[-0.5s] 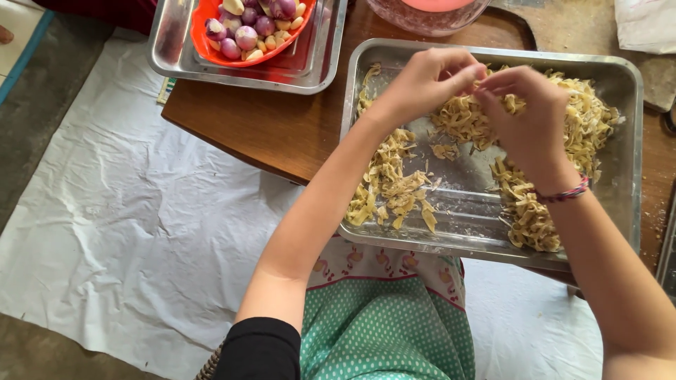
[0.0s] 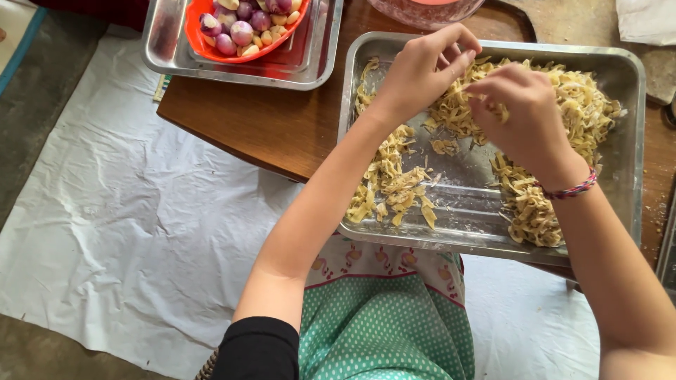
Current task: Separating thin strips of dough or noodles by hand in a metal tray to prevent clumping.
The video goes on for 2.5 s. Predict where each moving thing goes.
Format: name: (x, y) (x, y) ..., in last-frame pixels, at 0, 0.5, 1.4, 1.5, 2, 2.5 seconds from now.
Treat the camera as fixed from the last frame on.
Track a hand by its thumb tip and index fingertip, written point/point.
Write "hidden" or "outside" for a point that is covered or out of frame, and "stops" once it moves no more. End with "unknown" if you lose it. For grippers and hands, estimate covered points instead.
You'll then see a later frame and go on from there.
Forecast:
small clump of noodle strips: (414, 176) (414, 176) (410, 181) (409, 170) (464, 92) (485, 61)
left hand: (475, 58)/(474, 58) (474, 62)/(471, 62) (470, 59)/(465, 63) (468, 60)/(465, 64) (481, 55)/(479, 106) (495, 67)/(489, 74)
right hand: (471, 96)/(465, 97) (442, 141)/(448, 141) (412, 187)/(409, 183) (420, 168)/(414, 165) (477, 87)/(475, 83) (499, 64)/(496, 51)

